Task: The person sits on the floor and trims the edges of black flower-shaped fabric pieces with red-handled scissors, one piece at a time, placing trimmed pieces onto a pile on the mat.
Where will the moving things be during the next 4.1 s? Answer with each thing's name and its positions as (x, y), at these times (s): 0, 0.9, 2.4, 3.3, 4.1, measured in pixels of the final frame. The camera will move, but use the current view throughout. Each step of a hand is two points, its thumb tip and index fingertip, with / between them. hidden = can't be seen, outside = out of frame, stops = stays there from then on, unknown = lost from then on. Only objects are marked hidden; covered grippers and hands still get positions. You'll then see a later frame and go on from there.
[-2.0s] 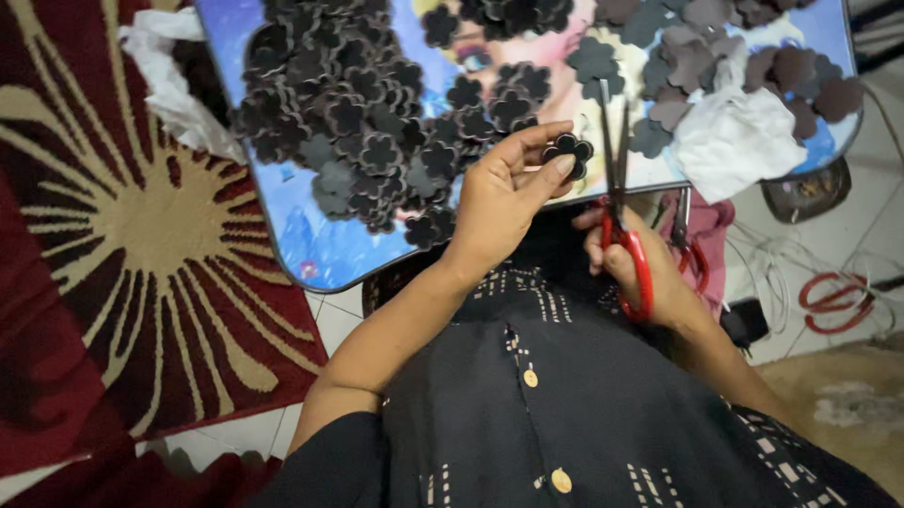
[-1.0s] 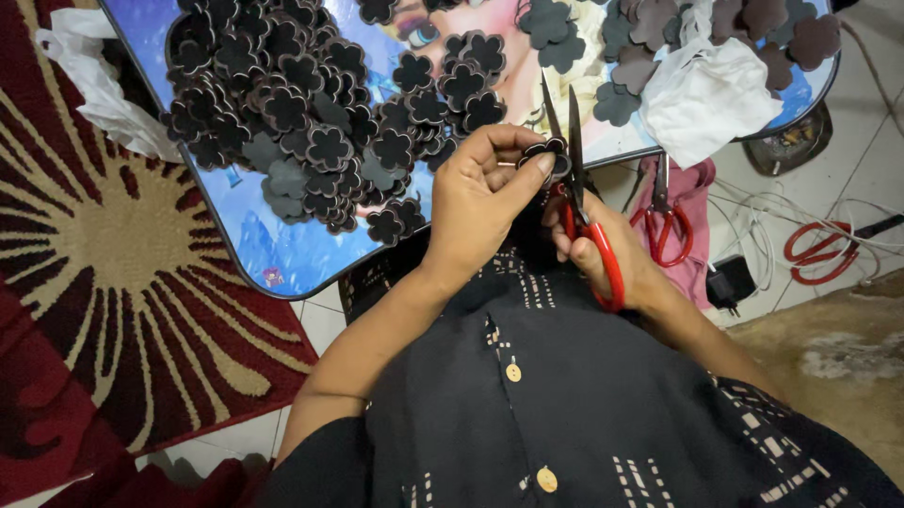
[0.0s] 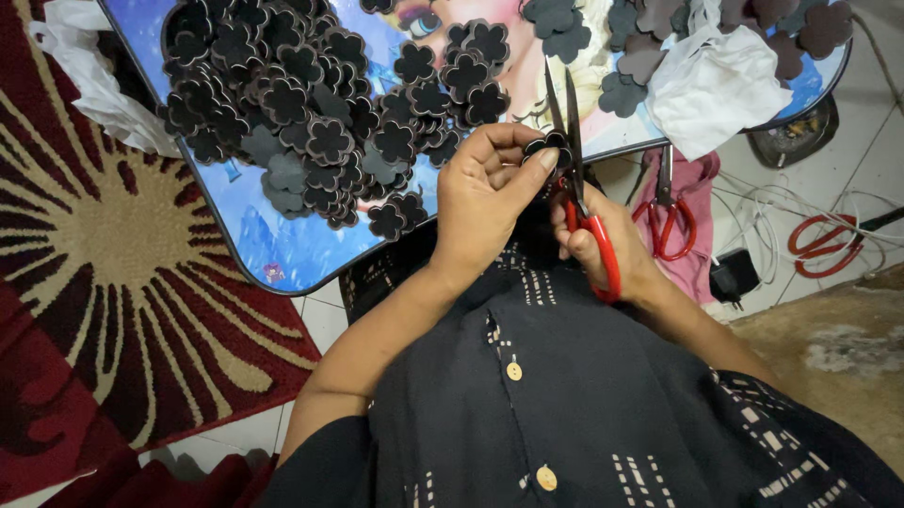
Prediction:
black flower-shaped fabric piece: (548, 152) (542, 153) (525, 137) (532, 150) (538, 152)
left hand: (543, 159)/(537, 140) (541, 159)/(541, 133) (522, 144)/(505, 127) (532, 156)/(519, 135) (541, 158)/(531, 140)

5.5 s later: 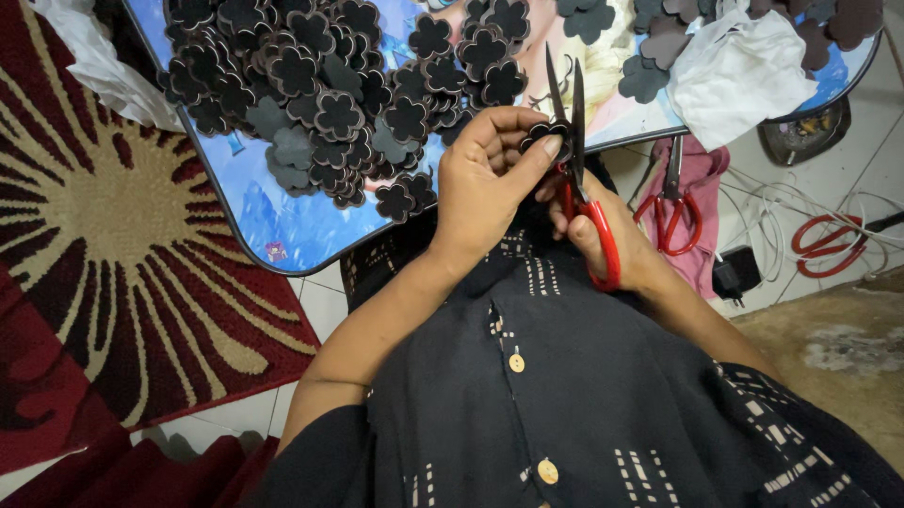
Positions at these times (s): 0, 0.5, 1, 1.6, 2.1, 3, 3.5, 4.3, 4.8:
red-handled scissors: (576, 169) (583, 172) (602, 170) (594, 173) (584, 172) (576, 174) stops
black flower-shaped fabric piece: (548, 140) (556, 143) (578, 136) (567, 136) (552, 136) (535, 132) (531, 125) (540, 131) (537, 129)
left hand: (550, 145)/(541, 122) (559, 149)/(551, 123) (580, 139)/(572, 113) (572, 140)/(564, 115) (558, 140)/(549, 109) (539, 135)/(529, 106) (531, 125)/(517, 85) (549, 144)/(528, 87) (544, 143)/(524, 87)
right hand: (575, 224)/(545, 193) (585, 231)/(547, 180) (616, 224)/(556, 191) (614, 211)/(556, 207) (602, 217)/(558, 213) (590, 226)/(565, 225) (591, 226)/(568, 225) (583, 229)/(559, 209) (586, 233)/(570, 220)

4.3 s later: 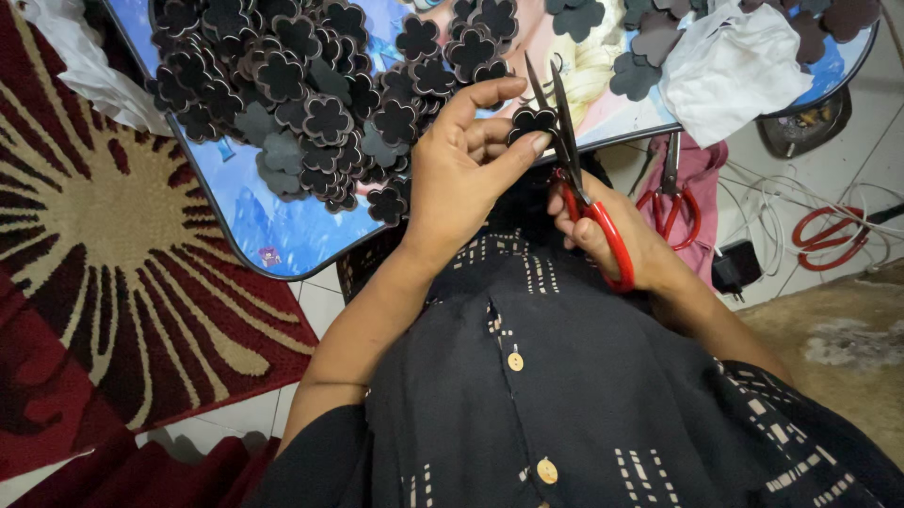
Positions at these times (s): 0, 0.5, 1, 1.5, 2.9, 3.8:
black flower-shaped fabric piece: (533, 130) (529, 128) (525, 124) (525, 122) (539, 147) (535, 150)
left hand: (541, 143)/(520, 86) (537, 142)/(515, 86) (531, 138)/(507, 84) (528, 133)/(512, 86) (544, 148)/(535, 125) (533, 145)/(528, 124)
right hand: (577, 228)/(554, 207) (580, 232)/(566, 218) (577, 231)/(569, 222) (584, 224)/(550, 209) (583, 235)/(550, 207) (586, 239)/(543, 214)

